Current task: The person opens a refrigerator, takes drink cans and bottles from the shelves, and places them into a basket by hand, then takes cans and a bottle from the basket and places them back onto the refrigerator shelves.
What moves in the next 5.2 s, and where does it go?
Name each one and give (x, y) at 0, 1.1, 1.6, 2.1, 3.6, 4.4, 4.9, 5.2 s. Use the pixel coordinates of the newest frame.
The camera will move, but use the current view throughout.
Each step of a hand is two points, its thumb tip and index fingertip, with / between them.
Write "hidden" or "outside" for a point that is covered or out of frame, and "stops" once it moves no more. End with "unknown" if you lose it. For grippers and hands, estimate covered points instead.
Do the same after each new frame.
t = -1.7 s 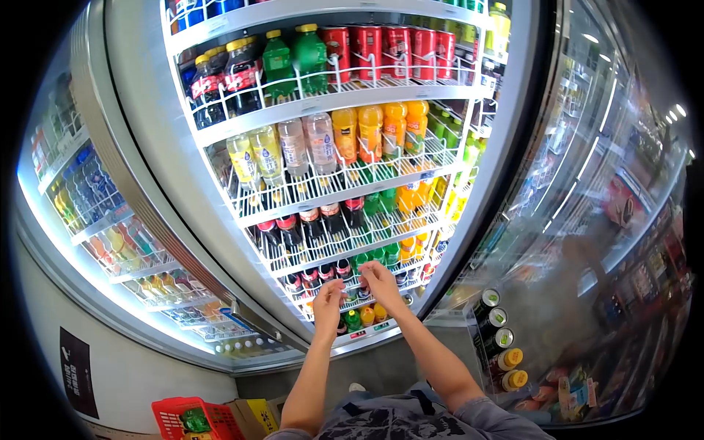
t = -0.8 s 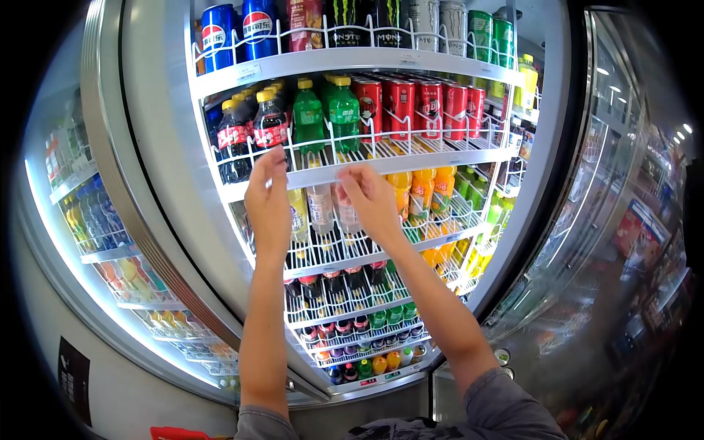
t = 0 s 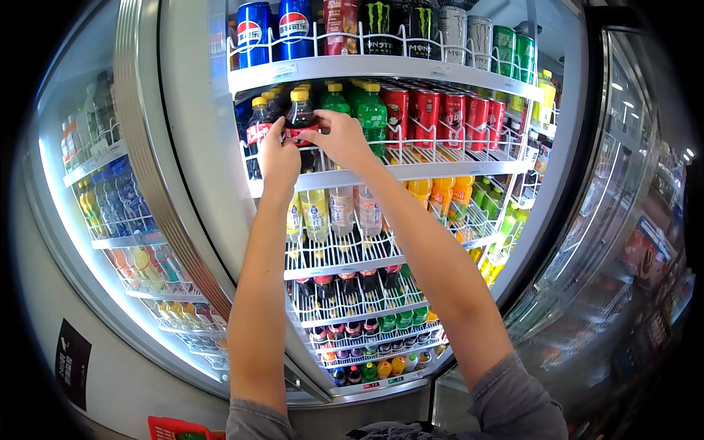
cola bottle with yellow cap: (300, 129) (364, 211) (427, 305) (374, 394) outside outside stops
left hand: (287, 140)/(282, 120) (360, 241)/(341, 201) (422, 350)/(405, 303) outside/(353, 408) outside outside outside outside
right hand: (301, 139)/(312, 115) (376, 226)/(383, 195) (445, 341)/(450, 306) outside/(400, 403) outside/(171, 434) outside outside outside

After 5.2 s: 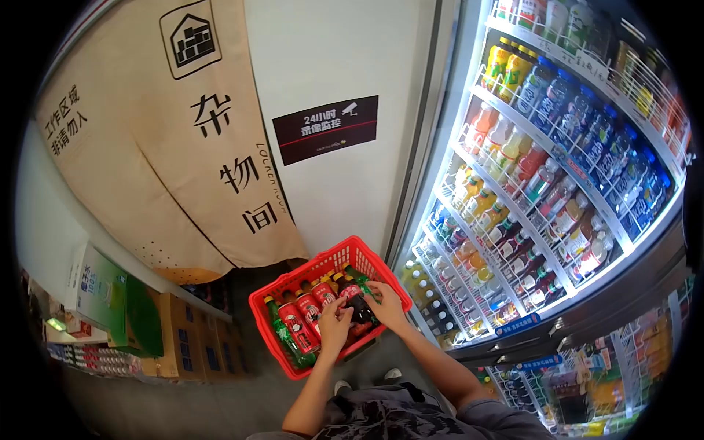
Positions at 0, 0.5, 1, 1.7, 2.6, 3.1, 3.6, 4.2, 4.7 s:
glass refrigerator door: (583, 374) (583, 374) (583, 374) hidden (639, 385) hidden hidden hidden hidden
left hand: (351, 309)/(345, 298) (421, 329)/(423, 319) (519, 357)/(522, 350) (521, 361)/(524, 357) (474, 361)/(479, 359) (500, 389)/(505, 388) outside outside outside
right hand: (365, 297)/(369, 284) (449, 328)/(453, 319) (553, 365)/(556, 363) (561, 342)/(548, 356) (562, 345)/(545, 352) (536, 380)/(518, 388) outside outside unknown

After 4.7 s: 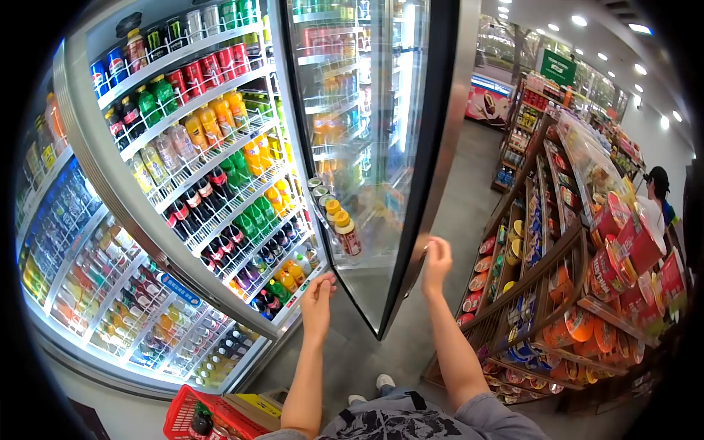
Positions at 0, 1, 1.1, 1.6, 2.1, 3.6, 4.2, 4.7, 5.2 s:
cola bottle with yellow cap: (117, 128) (117, 128) (117, 128) (117, 128) (117, 128) (114, 123) (121, 109) (154, 121) (203, 164)
glass refrigerator door: (374, 165) (377, 111) stops
left hand: (327, 282)/(332, 276) (235, 230)/(238, 225) (228, 228)/(231, 223) (211, 194)/(216, 190) (174, 170)/(177, 165) (109, 116)/(112, 127) (122, 108)/(109, 104) (152, 126)/(146, 118) (198, 172)/(192, 158)
right hand: (431, 242)/(426, 245) (254, 188)/(247, 191) (243, 191)/(237, 194) (248, 189)/(244, 188) (196, 162)/(192, 162) (120, 115)/(122, 125) (126, 112)/(128, 100) (160, 124)/(164, 105) (206, 170)/(215, 147)

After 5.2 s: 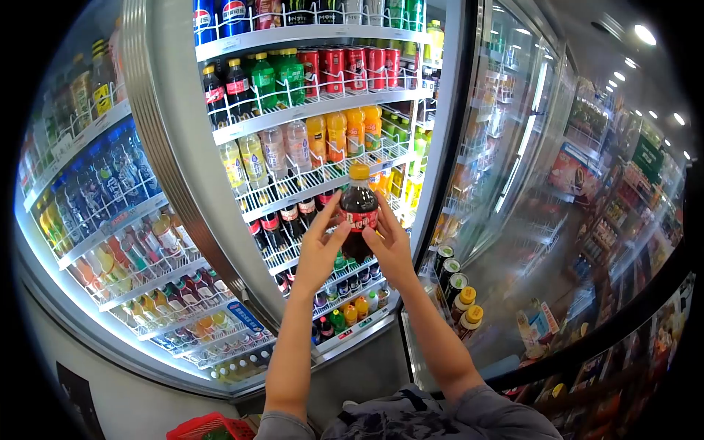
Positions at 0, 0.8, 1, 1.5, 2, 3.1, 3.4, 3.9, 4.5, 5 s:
cola bottle with yellow cap: (357, 214) (339, 371) (309, 413) outside outside (196, 436) (200, 437) stops
left hand: (348, 225)/(338, 196) (341, 389)/(313, 370) (316, 432)/(285, 418) outside outside outside outside outside outside outside
right hand: (364, 229)/(379, 193) (357, 384)/(343, 346) (329, 425)/(306, 394) outside/(246, 429) outside (197, 438)/(186, 430) (197, 439)/(193, 432) (199, 437)/(193, 430) stops

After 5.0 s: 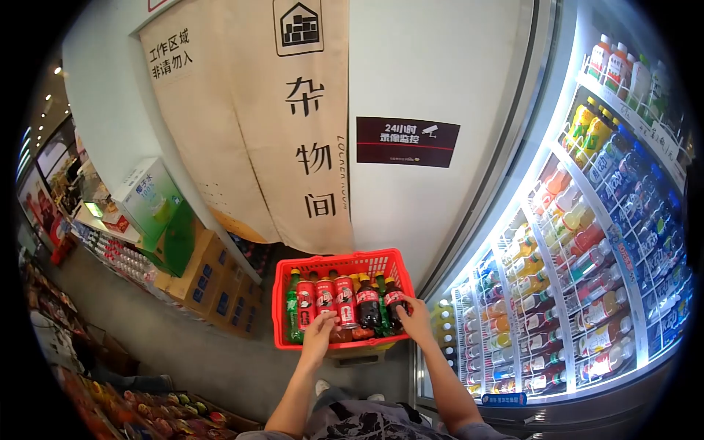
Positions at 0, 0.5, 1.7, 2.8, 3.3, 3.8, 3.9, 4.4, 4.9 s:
red soda can: (306, 305) (306, 305) (306, 307) (315, 300) (388, 333) (479, 420) (486, 425) (483, 433) (443, 427)
left hand: (332, 319)/(337, 313) (298, 321)/(296, 312) (299, 318)/(302, 318) (299, 311)/(302, 300) (375, 353)/(387, 336) (467, 439)/(484, 421) outside/(488, 428) outside/(487, 435) outside/(445, 429)
right hand: (399, 308)/(405, 297) (392, 300)/(389, 292) (304, 309)/(312, 300) (309, 305)/(321, 296) (383, 348)/(398, 334) (489, 438)/(502, 427) outside outside/(514, 434) outside

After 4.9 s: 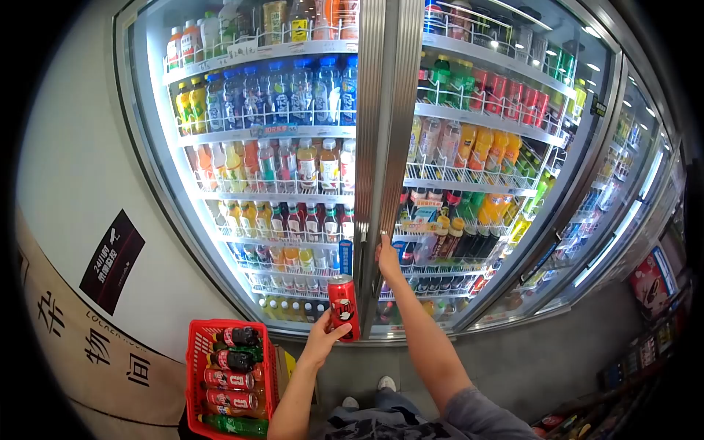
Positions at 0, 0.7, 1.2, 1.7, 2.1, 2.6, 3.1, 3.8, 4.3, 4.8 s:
red soda can: (343, 308) (368, 347) (426, 419) (514, 415) (548, 394) (516, 281) (507, 194) (520, 93) (506, 80) (492, 91)
glass refrigerator door: (473, 181) (485, 208) (526, 267) (590, 305) (632, 228) stops
left hand: (349, 326)/(343, 306) (372, 369)/(366, 342) (427, 439)/(422, 409) (509, 436)/(512, 408) (541, 411)/(542, 389) (514, 297)/(510, 279) (503, 209)/(497, 191) (511, 107)/(508, 86) (502, 90)/(496, 74) (492, 97)/(481, 93)
right hand: (385, 235)/(379, 255) (400, 309)/(399, 320) (476, 401)/(475, 399) (553, 426)/(559, 420) (554, 408)/(562, 394) (519, 296)/(525, 280) (509, 208)/(516, 197) (520, 109)/(531, 100) (508, 92)/(517, 85) (497, 99)/(503, 93)

